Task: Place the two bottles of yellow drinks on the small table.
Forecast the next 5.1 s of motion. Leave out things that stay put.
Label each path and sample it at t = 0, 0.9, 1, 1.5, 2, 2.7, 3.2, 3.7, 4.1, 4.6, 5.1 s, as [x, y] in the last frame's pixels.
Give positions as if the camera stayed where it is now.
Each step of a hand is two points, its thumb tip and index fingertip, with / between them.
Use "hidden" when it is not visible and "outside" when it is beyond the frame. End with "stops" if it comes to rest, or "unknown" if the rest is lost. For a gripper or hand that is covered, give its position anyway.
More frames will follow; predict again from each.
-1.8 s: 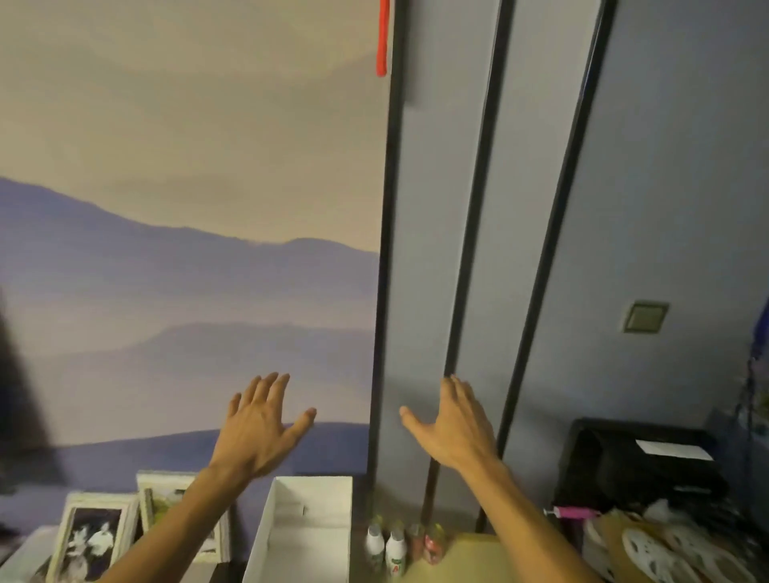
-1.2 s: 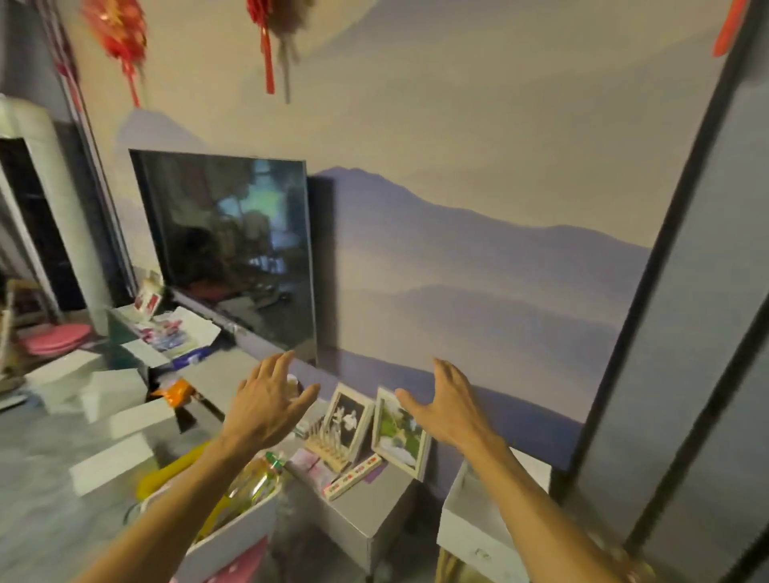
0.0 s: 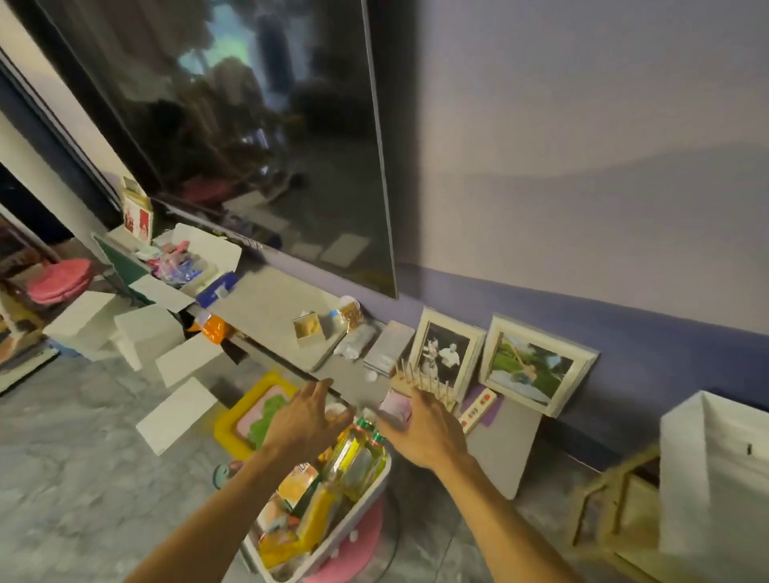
yellow drink bottle with white cap: [347, 450] [351, 443] [350, 443] [336, 435] [374, 332] outside outside outside outside outside outside
yellow drink bottle with white cap: [364, 462] [369, 458] [368, 457] [359, 449] [437, 376] hidden hidden outside outside outside outside
left hand: [359, 401]/[332, 372] [356, 458]/[354, 437] [357, 454]/[353, 436] [341, 449]/[342, 417] [385, 364]/[387, 308] outside outside outside outside outside outside
right hand: [370, 412]/[406, 382] [349, 462]/[382, 449] [349, 461]/[380, 451] [347, 459]/[375, 434] [410, 390]/[463, 350] unknown

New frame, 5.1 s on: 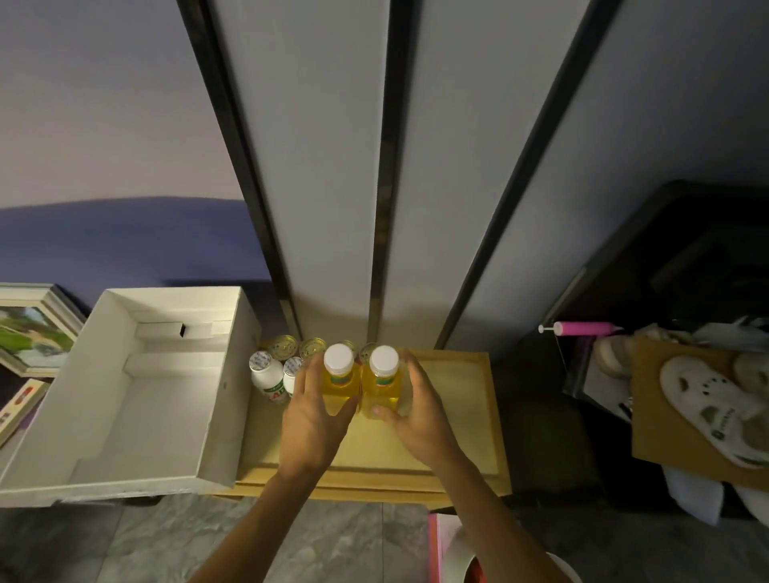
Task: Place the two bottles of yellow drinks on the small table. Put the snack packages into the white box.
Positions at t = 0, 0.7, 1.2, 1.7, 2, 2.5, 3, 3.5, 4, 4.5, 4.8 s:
left hand: [361, 398]/[326, 351] outside unknown
right hand: [371, 405]/[404, 350] [408, 33]/outside unknown

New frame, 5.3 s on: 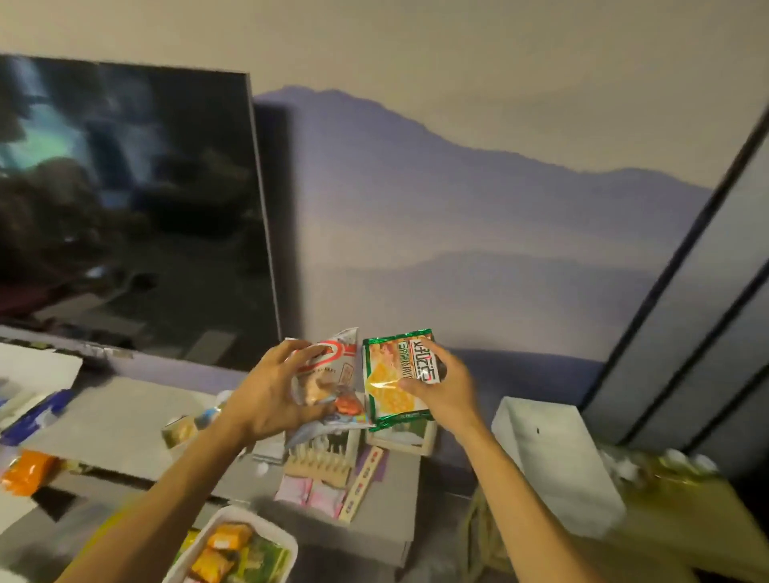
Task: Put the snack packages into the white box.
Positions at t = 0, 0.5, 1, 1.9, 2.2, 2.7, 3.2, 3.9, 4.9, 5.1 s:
silver snack bag with red logo: [328, 385] [559, 401] [563, 396] [534, 436] stops
green-edged orange chip bag: [400, 379] [620, 402] [592, 407] [552, 448] [559, 463] stops
left hand: [339, 410]/[326, 346] [580, 421]/[541, 370] [583, 405]/[555, 377] [546, 453]/[525, 418] [550, 407]/[524, 376] [546, 330]/[505, 304] [460, 395]/[389, 364] outside outside outside
right hand: [400, 379]/[421, 341] [627, 407]/[643, 374] [593, 401]/[610, 389] [553, 455]/[561, 433] [563, 404]/[578, 390] [621, 333]/[647, 314] [532, 377]/[540, 335] [218, 582]/[238, 495] outside outside/[206, 581]

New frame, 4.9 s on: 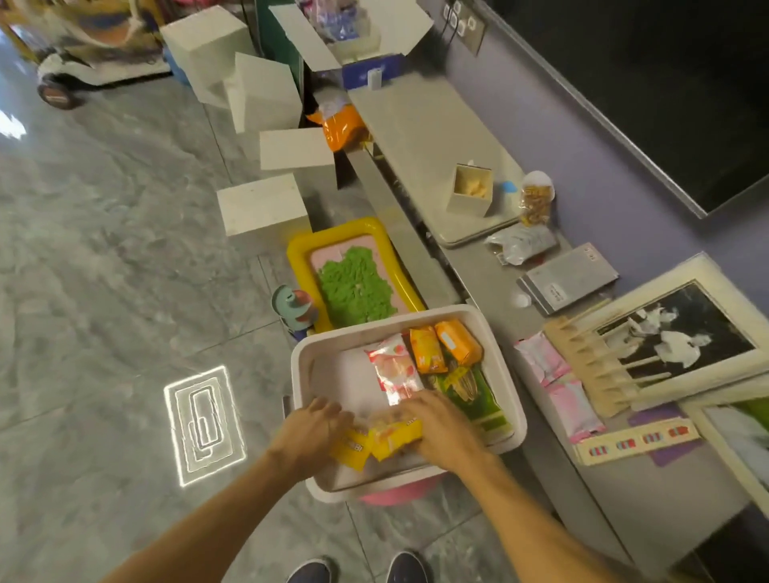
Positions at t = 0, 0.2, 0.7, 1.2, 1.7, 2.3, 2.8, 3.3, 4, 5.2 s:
yellow and clear snack pack: [348, 447] [346, 411] hidden hidden hidden outside outside outside stops
yellow and clear snack pack: [394, 435] [426, 410] hidden hidden hidden outside outside outside stops
left hand: [329, 443]/[343, 422] [317, 427]/[338, 384] unknown
right hand: [409, 445]/[395, 411] [420, 434]/[425, 381] unknown

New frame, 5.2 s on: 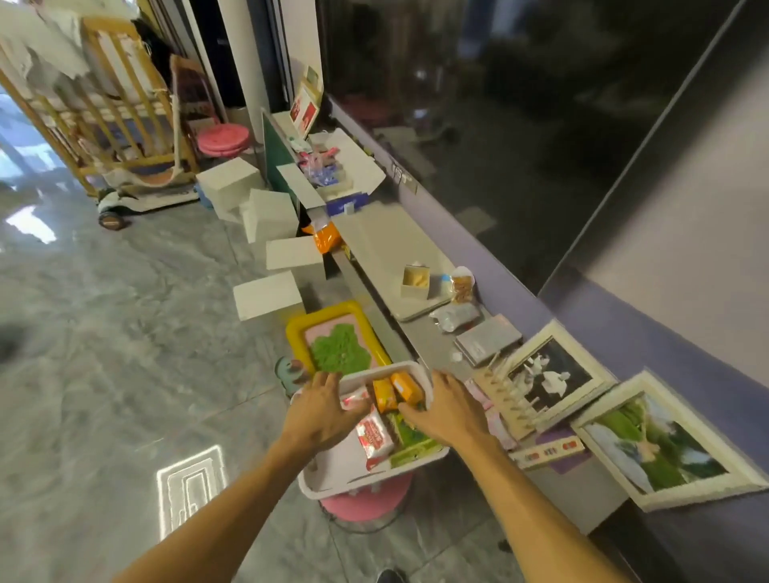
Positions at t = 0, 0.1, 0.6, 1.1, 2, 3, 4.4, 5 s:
red and white snack packet: [370, 430] [370, 430] [363, 419] [353, 411] [627, 338] outside outside outside
small orange-yellow snack packet: [383, 393] [383, 393] [383, 395] [381, 390] outside outside outside outside
left hand: [374, 397]/[344, 377] [374, 404]/[347, 389] [384, 410]/[362, 404] [373, 420]/[355, 397] [687, 391]/[674, 269] outside outside outside/[635, 417]
right hand: [399, 401]/[424, 373] [391, 400]/[410, 379] [370, 399]/[391, 384] [371, 391]/[387, 384] [761, 409]/outside outside outside outside

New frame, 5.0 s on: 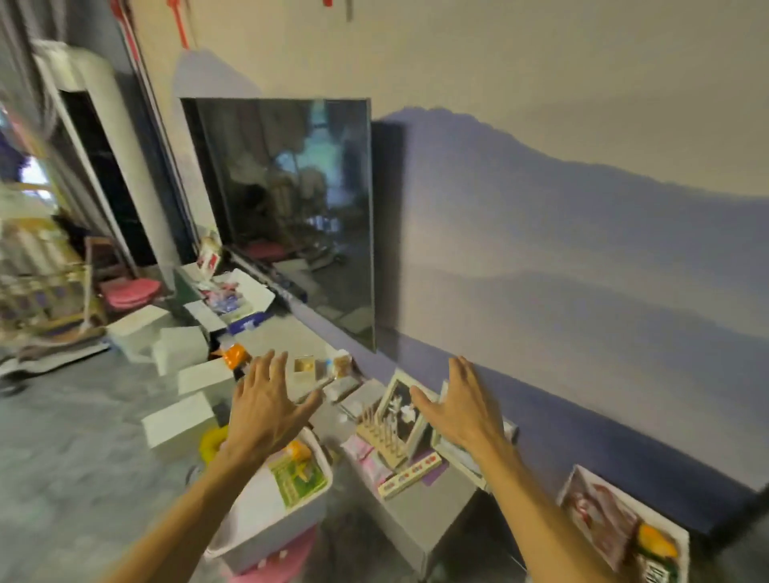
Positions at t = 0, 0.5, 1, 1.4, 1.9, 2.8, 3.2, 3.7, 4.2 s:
small orange packet with white label: [298, 452] [298, 452] [298, 452] [294, 451] [288, 433] [344, 316] [534, 416] [677, 564] [637, 582]
large green snack bag: [298, 478] [298, 478] [298, 478] [294, 482] [268, 461] [285, 321] [457, 400] [597, 525] [587, 547]
left hand: [326, 383]/[287, 348] [211, 402]/[189, 392] [266, 451]/[248, 464] [299, 474]/[281, 489] [271, 464]/[256, 459] [285, 326]/[278, 307] [456, 404]/[451, 373] [601, 530]/[586, 498] [599, 552]/[570, 497]
right hand: [415, 383]/[457, 352] [257, 393]/[294, 361] [268, 446]/[279, 429] [293, 464]/[295, 439] [282, 438]/[287, 418] [327, 321]/[349, 301] [513, 418]/[547, 404] [663, 556]/[695, 560] [617, 581]/outside

